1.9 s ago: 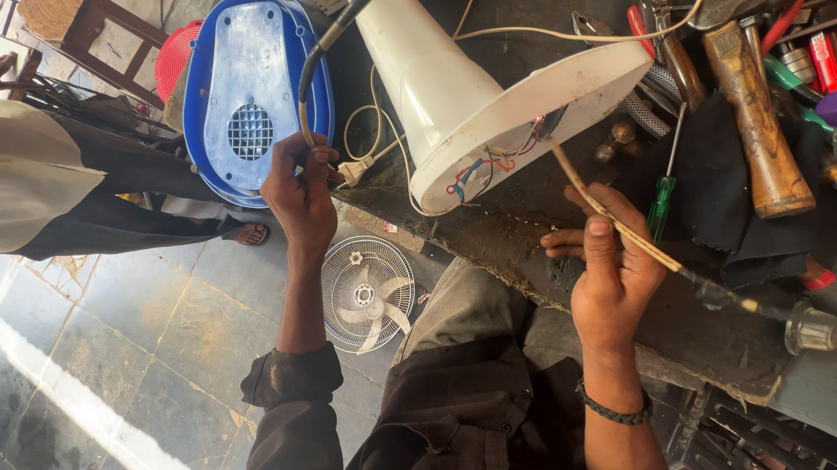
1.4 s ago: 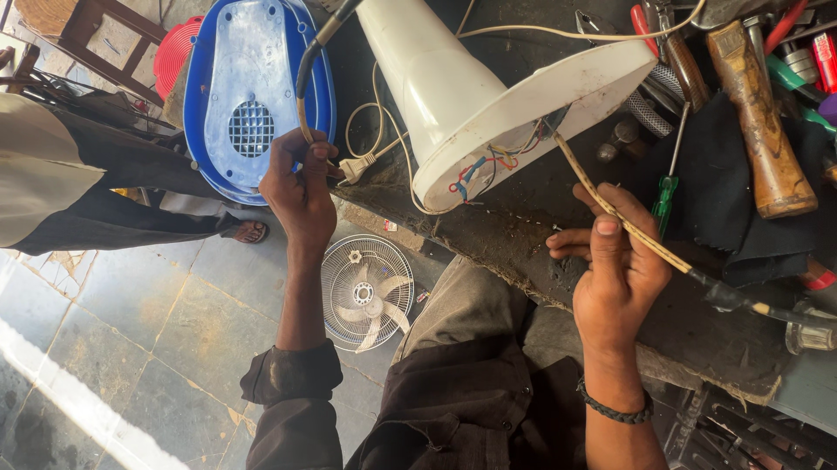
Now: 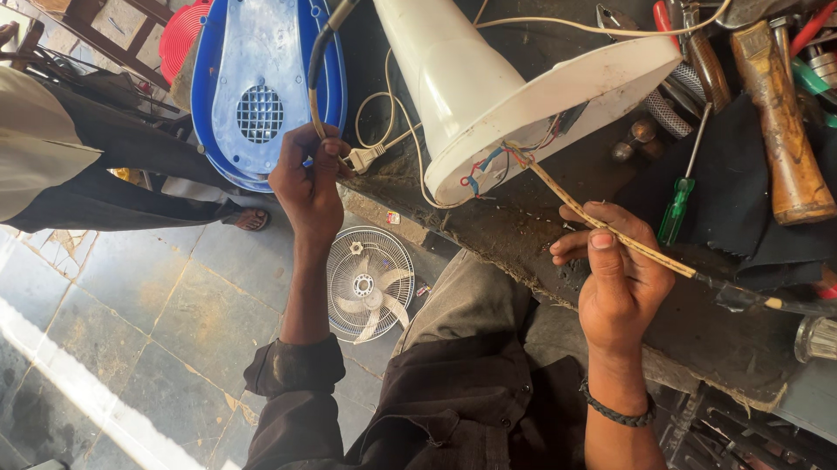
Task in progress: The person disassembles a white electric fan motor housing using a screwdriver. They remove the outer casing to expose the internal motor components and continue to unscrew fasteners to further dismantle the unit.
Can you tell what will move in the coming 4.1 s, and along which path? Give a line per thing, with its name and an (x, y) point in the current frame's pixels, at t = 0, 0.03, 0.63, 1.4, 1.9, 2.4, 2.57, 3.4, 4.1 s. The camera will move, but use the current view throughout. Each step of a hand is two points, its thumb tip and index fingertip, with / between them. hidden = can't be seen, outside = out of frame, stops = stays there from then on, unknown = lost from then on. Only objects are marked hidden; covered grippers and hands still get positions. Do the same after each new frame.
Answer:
white electric fan body with motor housing: (455, 81) (455, 81) (455, 81) (455, 81) (455, 81) (455, 81) (455, 81) (444, 91) (469, 96)
blue plastic fan base: (267, 85) (267, 85) (267, 85) (267, 85) (267, 85) (267, 85) (267, 85) (215, 54) (232, 58)
cream test lead with black sleeve: (313, 97) (313, 96) (376, 182) hidden hidden hidden hidden hidden hidden
yellowish test probe with taped wire: (617, 235) (618, 235) (693, 303) hidden hidden hidden hidden hidden hidden
left hand: (328, 139)/(329, 131) (329, 139)/(329, 131) (380, 210)/(385, 199) (522, 328)/(525, 309) (453, 301)/(456, 290) (329, 211)/(312, 192) (318, 192)/(290, 162) (253, 162)/(233, 135) (316, 75)/(333, 58)
right hand: (600, 233)/(592, 207) (600, 233)/(592, 207) (651, 286)/(637, 264) outside (797, 63)/(809, 30) (686, 13)/outside (650, 11)/outside (411, 94)/(482, 37) (419, 106)/(478, 48)

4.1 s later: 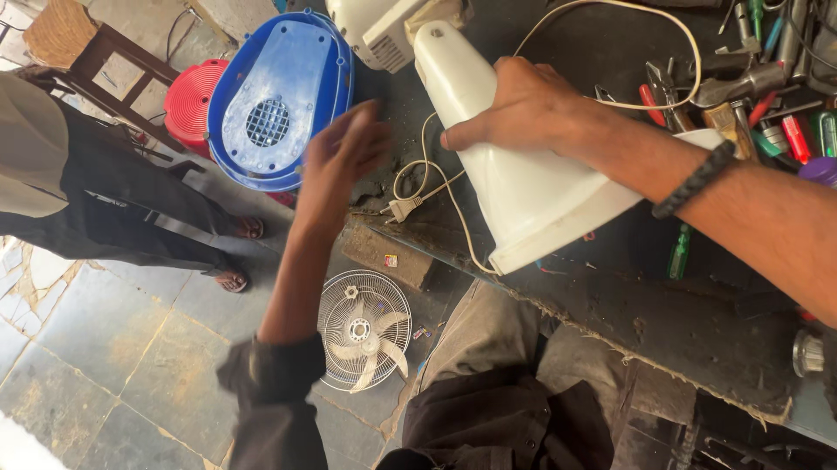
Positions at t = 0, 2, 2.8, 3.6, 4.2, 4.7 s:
white electric fan body with motor housing: (494, 137) (572, 55) (497, 96) (497, 76) (493, 81) (491, 82)
left hand: (362, 115)/(370, 103) (539, 69)/outside (505, 129)/(541, 85) (501, 119)/(529, 79) (500, 117)/(524, 79) (507, 115)/(524, 81)
right hand: (452, 144)/(498, 100) (793, 142)/(808, 74) (703, 196)/(688, 175) (709, 156)/(693, 179) (719, 131)/(686, 187) (709, 139)/(679, 178)

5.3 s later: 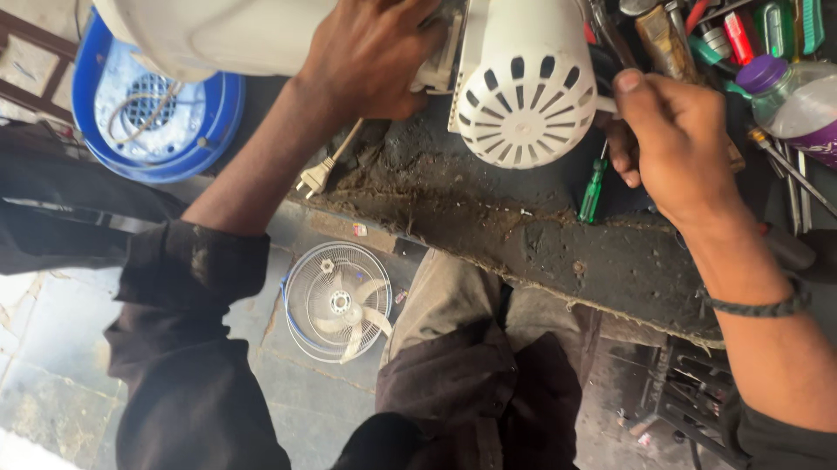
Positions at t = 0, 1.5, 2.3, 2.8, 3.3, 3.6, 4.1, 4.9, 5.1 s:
white electric fan body with motor housing: (392, 42) (389, 49) (389, 50) (435, 67) (463, 97) (443, 103) (464, 115) (450, 125) (450, 126)
left hand: (414, 82)/(429, 33) (414, 83)/(428, 32) (414, 90)/(427, 36) (420, 87)/(433, 36) (422, 84)/(434, 33) (405, 81)/(429, 41) (387, 140)/(432, 93) (478, 232)/(496, 203) (477, 235)/(491, 209)
right hand: (625, 80)/(616, 128) (648, 102)/(615, 127) (623, 124)/(621, 116) (558, 173)/(559, 158) (523, 193)/(528, 177) (501, 223)/(513, 194) (494, 230)/(516, 209) (492, 229)/(506, 216) (491, 230)/(505, 221)

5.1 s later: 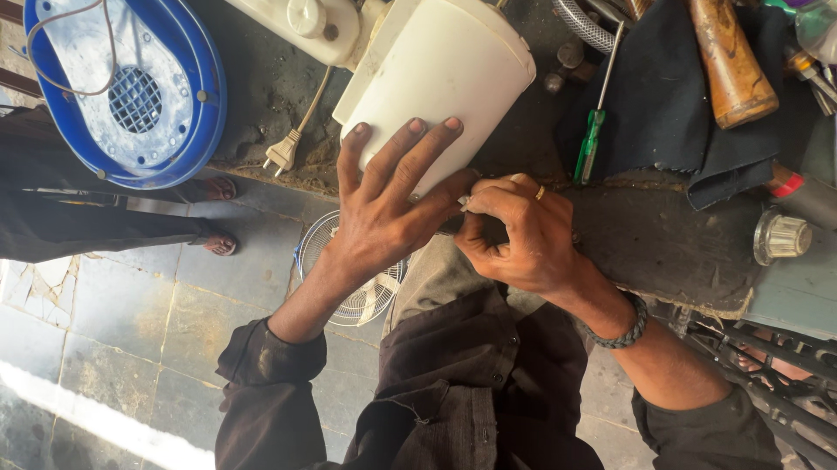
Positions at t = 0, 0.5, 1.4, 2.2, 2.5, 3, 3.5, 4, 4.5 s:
white electric fan body with motor housing: (411, 85) (412, 86) (403, 68) (343, 24) (333, 39) (389, 53) (392, 93) stops
left hand: (460, 206)/(471, 177) (458, 199)/(463, 192) (464, 178)/(460, 172) (364, 104)/(320, 48) (353, 139)/(311, 81) (463, 175)/(441, 143) (459, 193)/(430, 175) (447, 195)/(393, 160) (306, 132)/(269, 69)
right hand: (469, 203)/(476, 197) (474, 205)/(478, 194) (538, 167)/(541, 164) (537, 150)/(557, 144) (540, 152)/(557, 143) (567, 150)/(574, 133) (458, 211)/(477, 201) (432, 227)/(449, 213) (430, 218)/(451, 204)

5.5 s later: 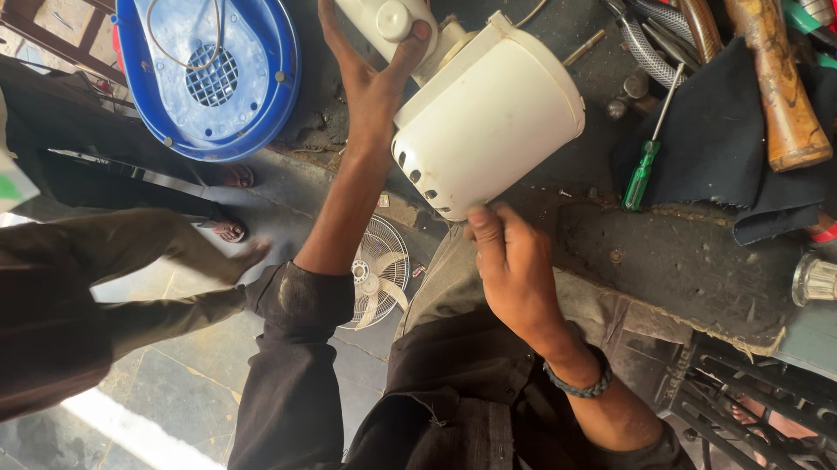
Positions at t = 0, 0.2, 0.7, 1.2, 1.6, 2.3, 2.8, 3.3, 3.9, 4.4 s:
left hand: (423, 39)/outside (420, 40)/outside (419, 38)/outside (418, 45)/(329, 6) (420, 43)/(329, 2) (420, 36)/outside (426, 33)/outside (422, 31)/outside (428, 37)/outside (426, 35)/outside
right hand: (479, 211)/(474, 242) (479, 208)/(474, 238) (484, 214)/(481, 228) (469, 218)/(496, 202) (473, 218)/(486, 218) (492, 198)/(462, 237) (477, 205)/(475, 247) (457, 220)/(487, 222) (479, 211)/(479, 239) (467, 220)/(498, 214)

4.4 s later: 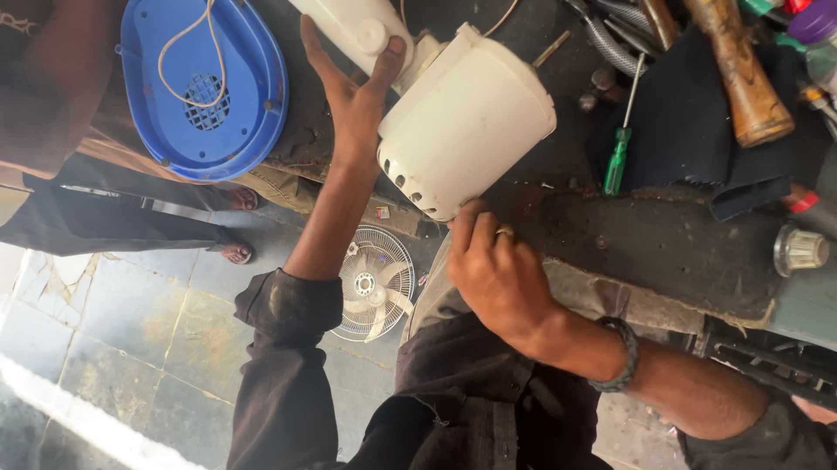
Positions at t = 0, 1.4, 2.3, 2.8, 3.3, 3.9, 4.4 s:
left hand: (397, 51)/(307, 18) (393, 61)/(302, 29) (395, 58)/(301, 22) (395, 58)/(299, 26) (390, 56)/(295, 25) (396, 62)/(304, 33) (396, 66)/(306, 36)
right hand: (449, 223)/(479, 214) (465, 214)/(454, 248) (466, 227)/(488, 223) (457, 224)/(462, 255) (465, 229)/(482, 220) (462, 231)/(482, 238) (462, 236)/(482, 233)

